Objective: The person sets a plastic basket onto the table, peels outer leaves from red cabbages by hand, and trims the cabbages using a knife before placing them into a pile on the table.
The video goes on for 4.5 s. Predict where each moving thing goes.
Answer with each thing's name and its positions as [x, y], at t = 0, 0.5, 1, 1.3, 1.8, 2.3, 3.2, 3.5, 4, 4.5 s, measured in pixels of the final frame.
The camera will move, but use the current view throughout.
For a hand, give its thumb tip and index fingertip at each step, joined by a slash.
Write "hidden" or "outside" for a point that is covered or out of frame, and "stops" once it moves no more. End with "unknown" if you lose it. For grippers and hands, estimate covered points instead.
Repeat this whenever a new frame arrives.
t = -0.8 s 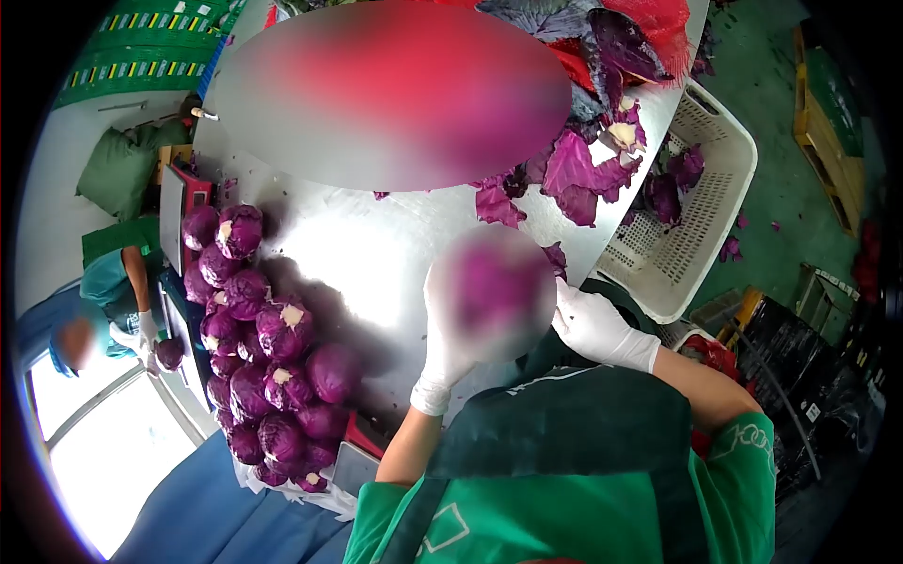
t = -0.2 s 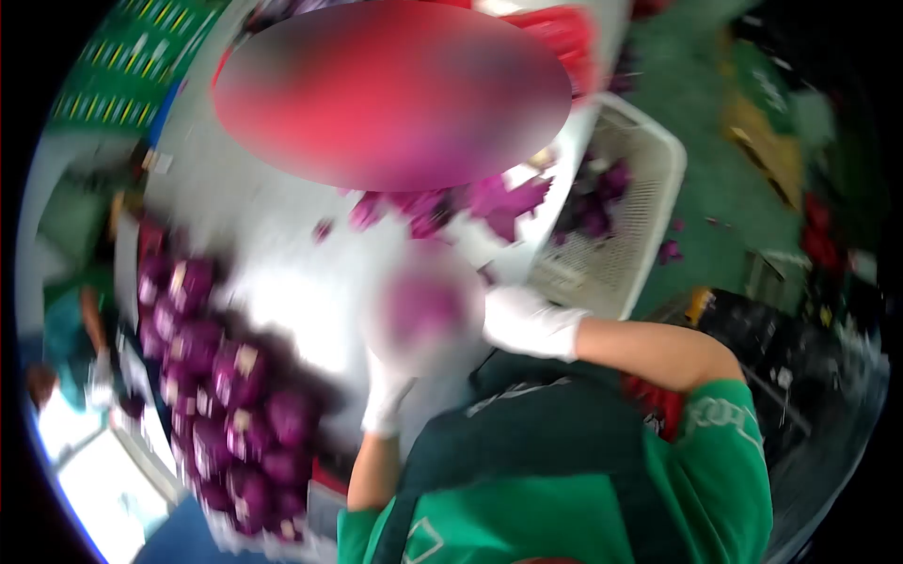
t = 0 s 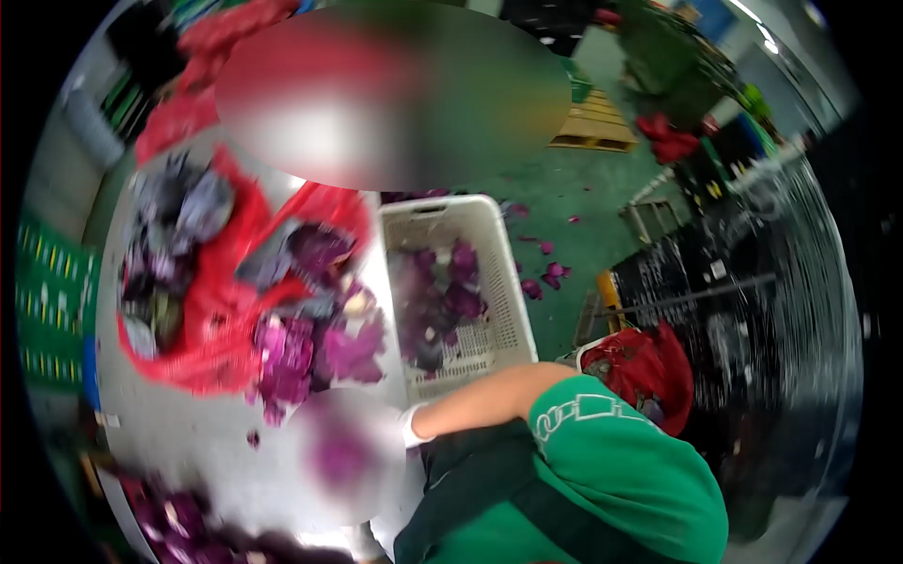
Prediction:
red cabbage: [343, 458] [339, 433] [347, 426] [350, 457] [356, 455] [337, 446] [333, 454] [329, 447] [330, 465] [332, 451]
small knife: hidden hidden hidden hidden hidden [323, 394] [321, 452] [306, 425] [288, 387] hidden
bunch of loose cabbage leaves: [313, 355] [313, 355] [313, 355] [313, 355] [324, 314] [345, 329] stops
left hand: [359, 454]/[313, 433] [349, 435]/[302, 409] [357, 438]/[306, 409] [374, 456]/[318, 428] [379, 428]/[319, 397] [373, 441]/[303, 415] [369, 465]/[294, 455] [362, 460]/[290, 449] [366, 465]/[295, 474] [368, 452]/[301, 448]
right hand: [369, 440]/[351, 427] [367, 408]/[337, 383] [359, 385]/[334, 365] [360, 393]/[324, 368] [373, 321]/[366, 287] [349, 408]/[346, 402] [346, 444]/[311, 428] [334, 436]/[309, 422] [316, 394]/[311, 386] [355, 437]/[333, 414]

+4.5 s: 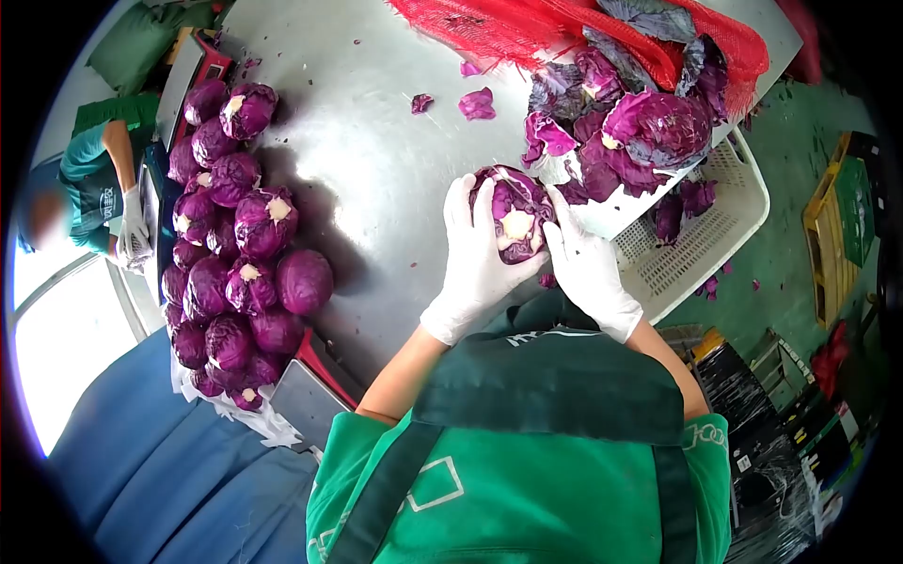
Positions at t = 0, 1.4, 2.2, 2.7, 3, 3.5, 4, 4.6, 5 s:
red cabbage: [512, 214] [510, 214] [492, 223] [480, 235] [482, 233] [502, 241] [476, 232] [489, 234] [475, 233]
small knife: hidden hidden hidden hidden [478, 222] [476, 217] [474, 212] [502, 158] [499, 155]
left hand: [538, 252]/[489, 177] [535, 244]/[492, 186] [510, 267]/[462, 196] [504, 263]/[442, 212] [515, 258]/[445, 207] [523, 262]/[459, 209] [510, 253]/[434, 221] [519, 248]/[445, 221] [508, 256]/[449, 198]
right hand: [546, 229]/[552, 185] [539, 202]/[533, 176] [516, 217]/[509, 174] [522, 177]/[515, 151] [513, 244]/[507, 193] [524, 173]/[517, 158] [509, 241]/[512, 205] [533, 195]/[529, 174] [495, 212]/[508, 186]

